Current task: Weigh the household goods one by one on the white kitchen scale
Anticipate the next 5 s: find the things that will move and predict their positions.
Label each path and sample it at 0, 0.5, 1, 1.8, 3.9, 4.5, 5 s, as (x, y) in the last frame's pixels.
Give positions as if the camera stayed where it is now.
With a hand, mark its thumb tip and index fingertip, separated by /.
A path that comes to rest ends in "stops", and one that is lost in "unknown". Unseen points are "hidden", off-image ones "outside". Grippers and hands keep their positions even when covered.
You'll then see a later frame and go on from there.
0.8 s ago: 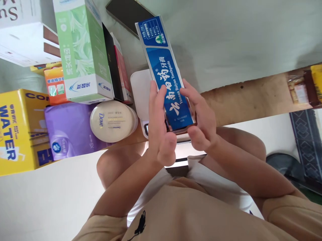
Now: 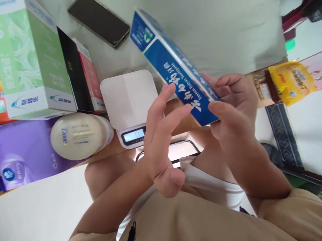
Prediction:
blue Yunnan Baiyao toothpaste box: (175, 69) (259, 86) (254, 87) (240, 82) stops
left hand: (183, 175)/(202, 106) (187, 194)/(209, 119) (197, 200)/(212, 123) (184, 197)/(204, 116) unknown
right hand: (206, 104)/(217, 88) (251, 118)/(263, 108) (255, 128)/(265, 130) (265, 121)/(268, 124) (182, 128)/(168, 104) (177, 128)/(164, 105) unknown

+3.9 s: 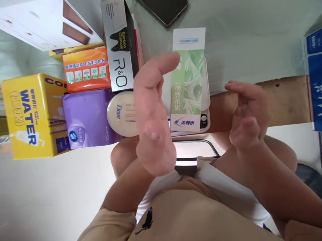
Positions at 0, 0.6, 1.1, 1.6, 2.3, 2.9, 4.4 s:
green and white toothpaste box: hidden hidden hidden (198, 81) outside outside outside
right hand: (247, 121)/(228, 91) (238, 121)/(223, 92) unknown

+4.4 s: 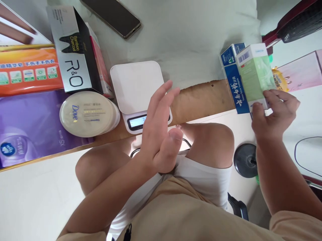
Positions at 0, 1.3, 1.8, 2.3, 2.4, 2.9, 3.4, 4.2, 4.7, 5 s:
black and silver R&O toothpaste box: (73, 51) (62, 44) (64, 35) (130, 59) (131, 66) (134, 70) (134, 70) (157, 63) (191, 58) (236, 65)
right hand: (249, 107)/(261, 93) (78, 94)/(83, 83) (86, 94)/(80, 58) (161, 122)/(150, 86) (159, 125)/(149, 92) (182, 98)/(177, 80) (177, 98)/(170, 90) (159, 113)/(162, 95) (205, 92)/(209, 71) unknown

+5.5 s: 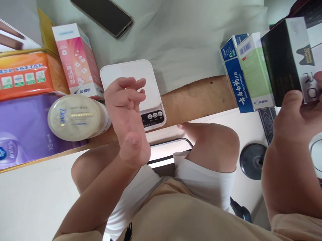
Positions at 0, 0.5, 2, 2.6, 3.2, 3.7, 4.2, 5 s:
black and silver R&O toothpaste box: (291, 64) (286, 64) (287, 63) (244, 42) stops
pink and white toothpaste box: (78, 62) (78, 62) (78, 62) (78, 62) (74, 63) (74, 61) (51, 39) (108, 56)
right hand: (279, 102)/(311, 75) (266, 113)/(303, 84) (264, 105)/outside (132, 116)/(118, 95) (66, 98)/(49, 63) (82, 97)/(57, 68) (64, 83)/(49, 60) (130, 113)/(124, 98)

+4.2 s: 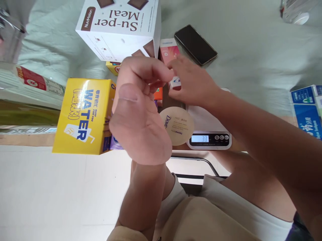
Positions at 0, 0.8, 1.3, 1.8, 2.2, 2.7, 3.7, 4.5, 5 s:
pink and white toothpaste box: (171, 59) (250, 88) (247, 95) (246, 101) (246, 101) (244, 101) (295, 90) outside outside
right hand: (171, 91)/(164, 72) (243, 133)/(248, 121) (240, 137)/(238, 133) (260, 146)/(276, 125) (251, 138)/(263, 120) (231, 142)/(249, 125) (307, 132)/outside outside outside

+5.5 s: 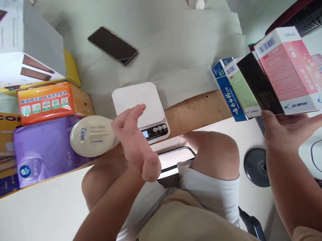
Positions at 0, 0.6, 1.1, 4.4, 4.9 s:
round cream Dove jar: (93, 136) (93, 136) (93, 136) (119, 95) (136, 100)
left hand: (153, 159)/(142, 110) (154, 161)/(141, 109) (159, 158)/(146, 107) (93, 118)/(111, 88) (107, 113)/(114, 89)

